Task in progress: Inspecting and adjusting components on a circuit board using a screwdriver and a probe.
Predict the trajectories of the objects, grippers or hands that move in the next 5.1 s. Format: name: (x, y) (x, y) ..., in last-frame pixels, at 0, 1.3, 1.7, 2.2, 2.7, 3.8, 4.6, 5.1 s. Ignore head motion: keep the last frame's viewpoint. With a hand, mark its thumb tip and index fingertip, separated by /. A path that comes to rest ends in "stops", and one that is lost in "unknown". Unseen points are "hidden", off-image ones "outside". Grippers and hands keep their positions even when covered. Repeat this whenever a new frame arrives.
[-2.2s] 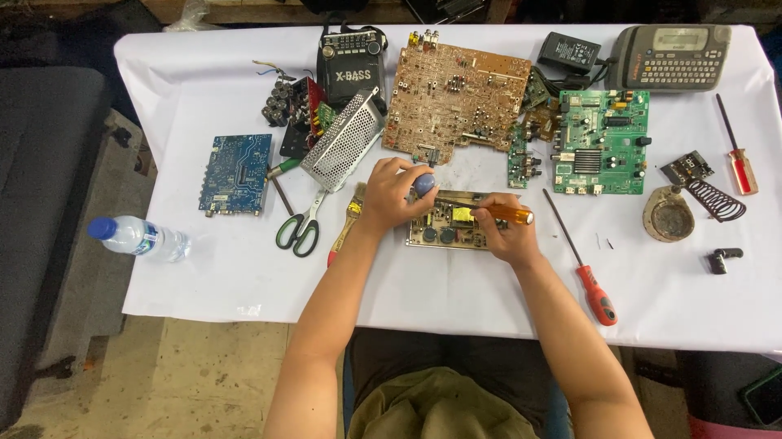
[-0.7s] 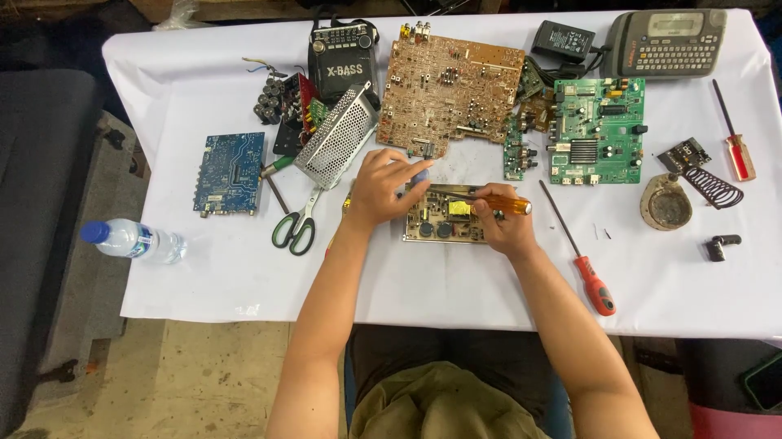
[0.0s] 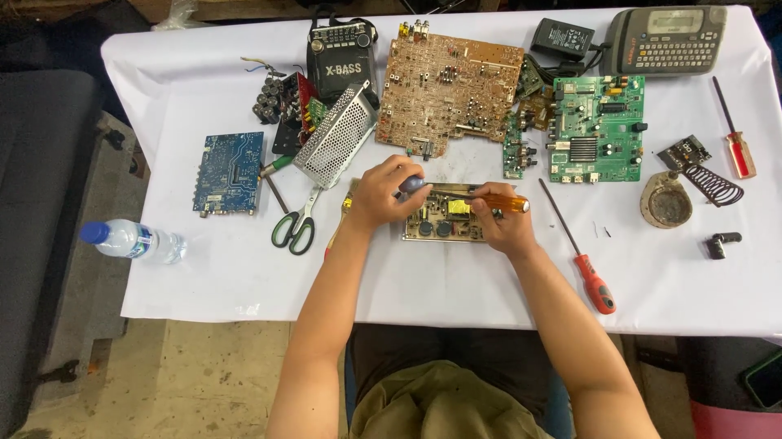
left hand: (432, 188)/(423, 178) (430, 175)/(420, 173) (421, 176)/(424, 175) (427, 179)/(432, 164) (436, 184)/(424, 166) (432, 182)/(427, 174) (429, 179)/(427, 167) (439, 186)/(434, 176)

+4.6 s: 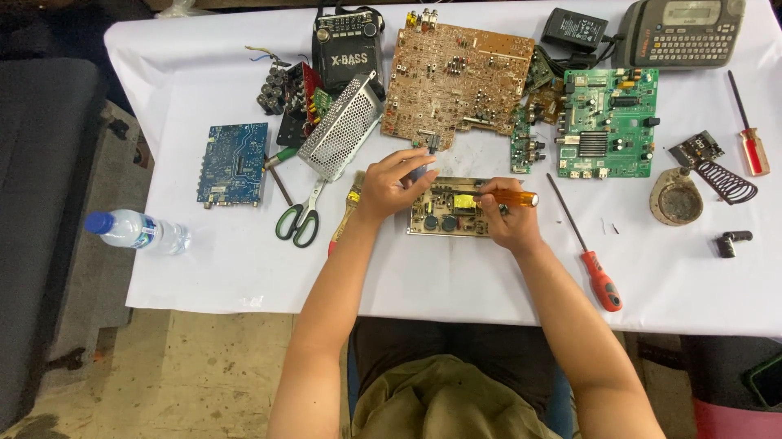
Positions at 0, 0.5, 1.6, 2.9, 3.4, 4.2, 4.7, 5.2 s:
orange-handled screwdriver: (501, 196) (503, 196) (510, 196) (509, 196) (514, 195) (514, 197) (523, 195) (515, 196)
blue-handled probe screwdriver: (415, 174) (419, 184) (426, 185) (437, 186) stops
left hand: (435, 173)/(434, 161) (446, 180)/(442, 170) (452, 190)/(445, 177) (454, 188)/(458, 173) stops
right hand: (485, 195)/(485, 188) (490, 199)/(484, 191) (495, 199)/(487, 191) (499, 199)/(490, 196) (503, 199)/(494, 196) (503, 200)/(495, 196) (514, 198)/(504, 193) (504, 197)/(497, 193)

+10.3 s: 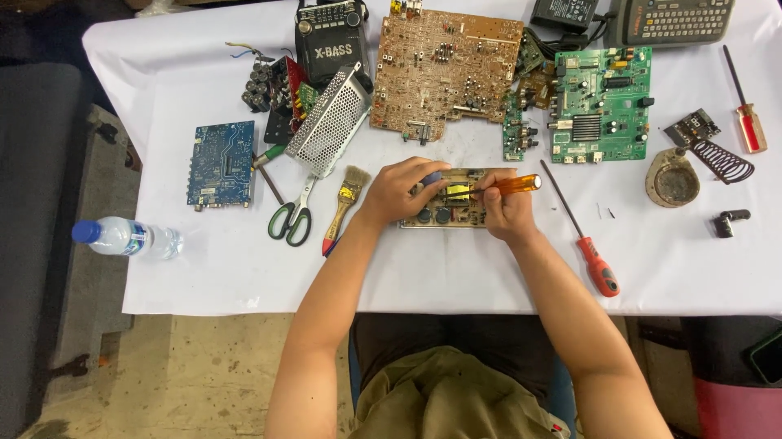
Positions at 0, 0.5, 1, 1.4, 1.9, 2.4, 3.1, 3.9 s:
orange-handled screwdriver: (501, 187) (501, 188) (500, 187) (505, 185) (505, 184) (512, 182) (510, 182) (532, 181)
right hand: (491, 191)/(483, 186) (490, 191)/(483, 186) (489, 190)/(482, 186) (497, 189)/(487, 185) (496, 187)/(485, 185) (504, 186)/(490, 185) (500, 187)/(489, 187) (526, 182)/(506, 184)

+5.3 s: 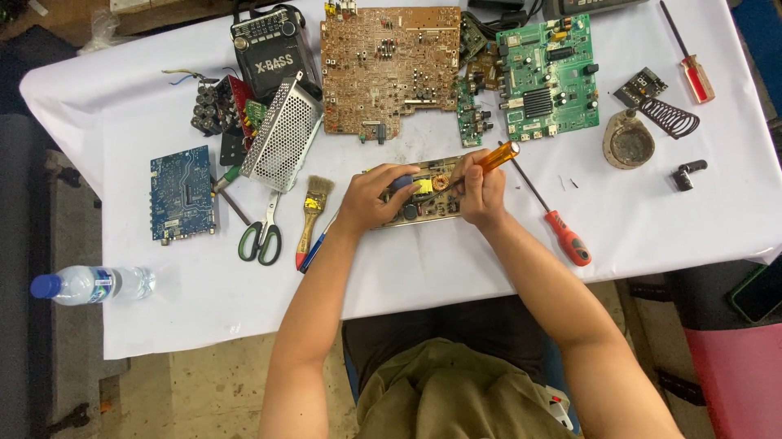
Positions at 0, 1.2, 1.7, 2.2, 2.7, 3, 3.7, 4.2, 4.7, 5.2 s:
orange-handled screwdriver: (486, 163) (470, 168) (476, 164) (502, 158) (493, 157) (493, 156) (490, 160) (490, 159) (480, 163) (472, 156)
blue-handled probe screwdriver: (401, 183) (400, 182) (400, 183) (400, 184) (424, 198) (426, 199) (431, 199) (434, 202) stops
left hand: (416, 186)/(418, 171) (417, 187)/(419, 170) (418, 188)/(420, 171) (417, 188)/(418, 172) (439, 211)/(439, 180) (440, 213)/(442, 185) (441, 217)/(445, 186) (442, 218)/(448, 190) (439, 208)/(444, 186) (445, 214)/(449, 189)
right hand: (478, 168)/(460, 177) (460, 171)/(447, 175) (467, 169)/(453, 173) (497, 163)/(480, 162) (488, 159)/(472, 161) (488, 158)/(471, 162) (483, 162)/(467, 164) (484, 162)/(467, 164) (472, 174)/(456, 163) (460, 167)/(446, 150)

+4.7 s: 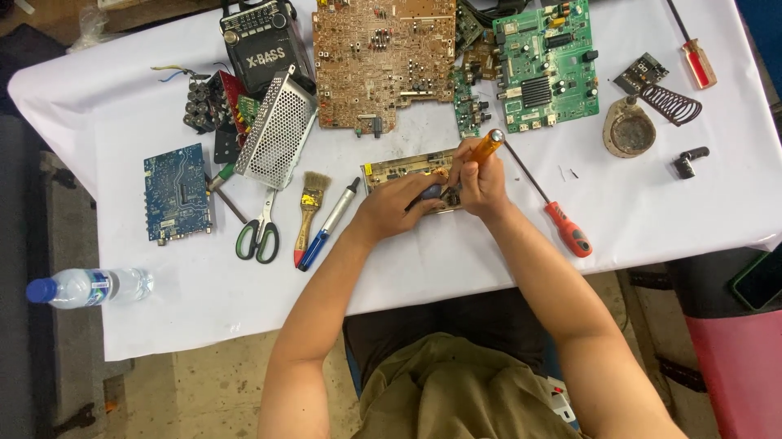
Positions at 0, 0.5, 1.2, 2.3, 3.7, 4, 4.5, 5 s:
orange-handled screwdriver: (479, 155) (470, 148) (472, 145) (461, 147) (472, 141) stops
left hand: (438, 202)/(442, 179) (444, 208)/(448, 183) (450, 213)/(458, 191) (449, 207)/(448, 194) stops
right hand: (471, 167)/(454, 156) (459, 160)/(444, 143) (461, 156)/(472, 108) (452, 160)/(466, 130) (456, 154)/(484, 117) (453, 155)/(482, 118) (456, 153)/(486, 115) (457, 154)/(489, 115)

